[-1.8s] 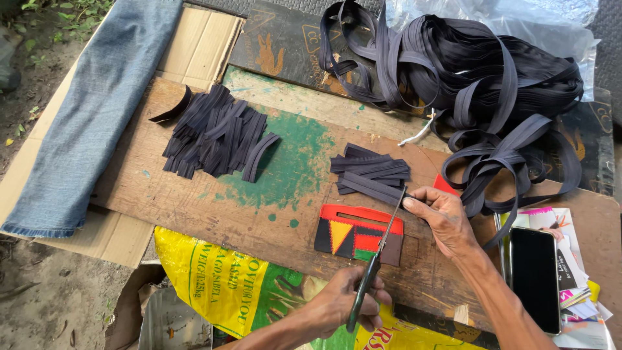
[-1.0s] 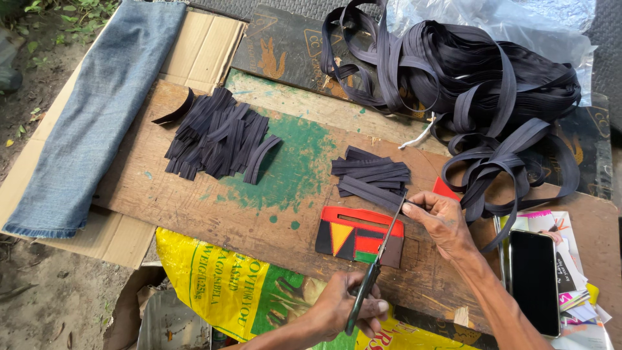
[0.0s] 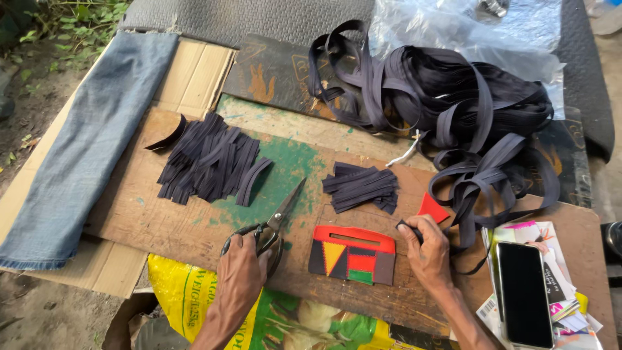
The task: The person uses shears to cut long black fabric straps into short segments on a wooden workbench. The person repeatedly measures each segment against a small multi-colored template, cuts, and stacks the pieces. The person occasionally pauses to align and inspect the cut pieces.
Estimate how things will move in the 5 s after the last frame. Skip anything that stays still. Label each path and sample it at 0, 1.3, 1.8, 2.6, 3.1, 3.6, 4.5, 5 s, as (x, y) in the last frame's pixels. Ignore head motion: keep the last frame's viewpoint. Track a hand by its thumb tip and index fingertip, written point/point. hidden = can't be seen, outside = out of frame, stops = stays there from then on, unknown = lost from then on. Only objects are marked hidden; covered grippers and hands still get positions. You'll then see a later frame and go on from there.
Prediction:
black-handled metal shears: (272, 224) (289, 233) stops
long black zipper strap: (481, 192) (484, 192) (481, 189) (491, 189) (463, 205) (449, 189) (457, 193) (462, 190)
stack of colorful printed papers: (549, 284) (549, 284) (549, 284) (549, 284) (549, 284) (544, 301) (545, 302) (556, 293)
left hand: (268, 251)/(254, 237) (292, 229)/(284, 213) (265, 252)/(255, 237) (393, 215)/(394, 190) (314, 177)/(313, 166) (294, 188)/(293, 180) (318, 207)/(318, 200) (320, 210)/(320, 201)
right hand: (402, 225)/(408, 223) (402, 230)/(405, 228) (395, 235)/(394, 229) (409, 232)/(413, 217) (447, 218)/(450, 213) (512, 239)/(515, 232) (552, 265)/(595, 253) (559, 276)/(604, 264)

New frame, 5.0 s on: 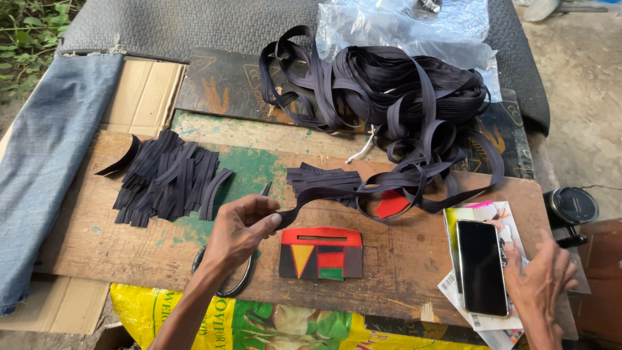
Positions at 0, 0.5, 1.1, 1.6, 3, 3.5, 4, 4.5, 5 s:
black-handled metal shears: (238, 248) (238, 248) (238, 248) (230, 238) (286, 203) (295, 195) (291, 188) (298, 191) (288, 241)
long black zipper strap: (406, 180) (415, 178) (421, 176) (423, 177) (420, 181) (424, 178) (422, 177) (421, 176) (417, 166)
left hand: (276, 216)/(277, 207) (292, 190)/(292, 172) (305, 226)/(304, 214) (233, 264)/(219, 244) (308, 240)/(293, 226) (294, 229)/(284, 220) (287, 222)/(280, 213) (290, 215)/(282, 209) (276, 263)/(267, 240)
right hand: (505, 246)/(539, 230) (344, 204)/(344, 192) (361, 229)/(358, 188) (352, 235)/(355, 232) (342, 246)/(342, 247) (353, 245)/(357, 238) (358, 232)/(360, 231) (355, 229)/(359, 229) (379, 177)/(382, 171)

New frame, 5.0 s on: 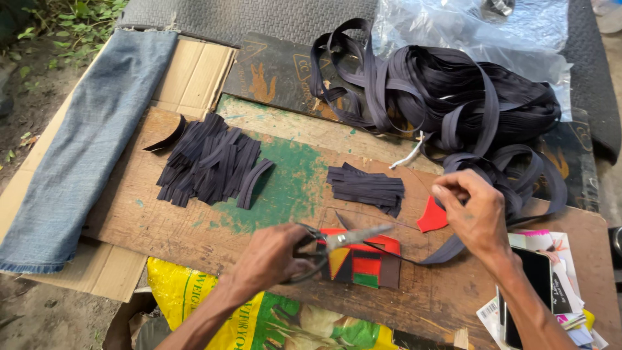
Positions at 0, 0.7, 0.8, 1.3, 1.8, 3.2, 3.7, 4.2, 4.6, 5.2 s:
black-handled metal shears: (330, 245) (341, 256) stops
small bunch of short black strips: (366, 189) (353, 178) (359, 174) (359, 178) (363, 174) (309, 176) (309, 176) (317, 179) (312, 181) (336, 182)
left hand: (314, 265)/(307, 241) (332, 212)/(328, 199) (342, 198)/(336, 185) (364, 172)/(373, 171) (369, 179)/(376, 176) (313, 168)/(319, 166) (308, 171)/(317, 164) (322, 175)/(323, 169) (320, 178)/(322, 169) (340, 185)/(340, 175)
right hand: (432, 192)/(435, 185) (364, 191)/(367, 178) (365, 189)/(369, 177) (379, 172)/(374, 173) (383, 157)/(379, 161) (389, 217)/(392, 194) unknown

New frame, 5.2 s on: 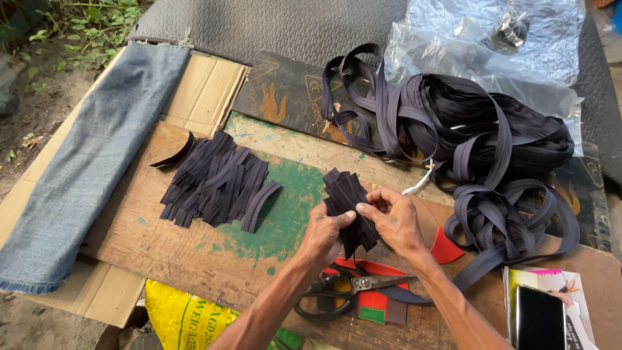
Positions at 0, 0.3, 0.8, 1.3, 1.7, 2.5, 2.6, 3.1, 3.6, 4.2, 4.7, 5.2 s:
small bunch of short black strips: (350, 209) (355, 210) (328, 203) (362, 209) (357, 206) (356, 205) (356, 205) (334, 198) (380, 202) (371, 199) (366, 202) (368, 205)
left hand: (354, 212)/(354, 201) (349, 205)/(351, 200) (343, 200)/(334, 202) (368, 209)/(357, 210) (363, 209)/(353, 210) (362, 206)/(354, 210) (364, 207)/(355, 211) (352, 195)/(347, 200) (396, 199)/(386, 210) (378, 200)/(368, 215) (371, 202)/(364, 210) (369, 206)/(363, 204)
right hand: (361, 208)/(366, 200) (372, 200)/(373, 198) (417, 192)/(414, 186) (387, 200)/(385, 196) (377, 211)/(380, 196) (385, 210)/(386, 197) (382, 213)/(385, 197) (442, 190)/(447, 173) (412, 209)/(413, 192) (403, 204)/(403, 191) (394, 209)/(391, 193) (389, 213)/(386, 201)

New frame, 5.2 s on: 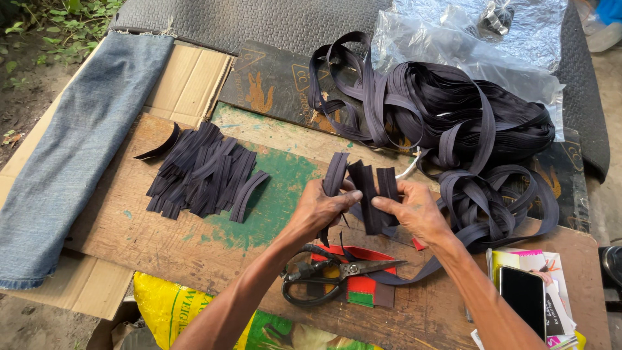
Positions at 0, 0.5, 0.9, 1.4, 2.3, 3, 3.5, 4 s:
small bunch of short black strips: (355, 194) (292, 197) (287, 195) (323, 198) (342, 199) (327, 194) (318, 191) (296, 189)
left hand: (355, 195)/(349, 194) (305, 191)/(307, 182) (306, 192)/(305, 197) (342, 201)/(340, 204) (343, 198)/(347, 190) (333, 189)/(338, 180) (329, 195)/(326, 183) (306, 192)/(305, 178)
right hand: (376, 201)/(373, 190) (374, 206)/(368, 197) (377, 195)/(377, 185) (345, 218)/(343, 199) (348, 204)/(354, 198) (369, 208)/(365, 198) (371, 208)/(370, 200) (392, 205)/(396, 206)

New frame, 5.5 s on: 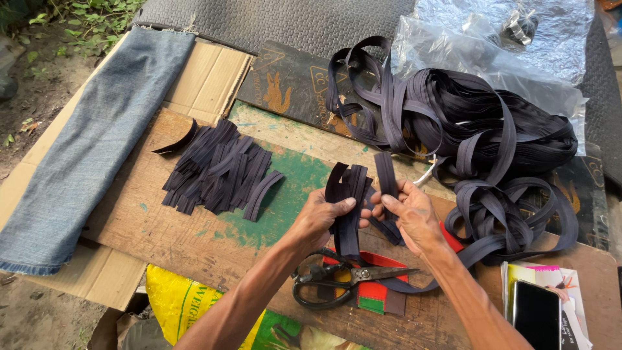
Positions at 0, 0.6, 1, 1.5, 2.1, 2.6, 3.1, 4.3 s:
small bunch of short black strips: (349, 204) (325, 194) (322, 205) (374, 201) (371, 204) (354, 203) (347, 203) (362, 214)
left hand: (353, 199)/(362, 196) (336, 183)/(333, 179) (338, 189)/(341, 188) (372, 201)/(374, 195) (374, 209)/(371, 198) (367, 207)/(363, 191) (360, 204)/(359, 201) (371, 201)/(371, 193)
right hand: (383, 197)/(382, 188) (372, 215)/(383, 191) (386, 213)/(389, 203) (396, 197)/(386, 191) (389, 213)/(386, 199) (392, 200)/(396, 189) (398, 206)/(400, 198) (394, 189)/(390, 187)

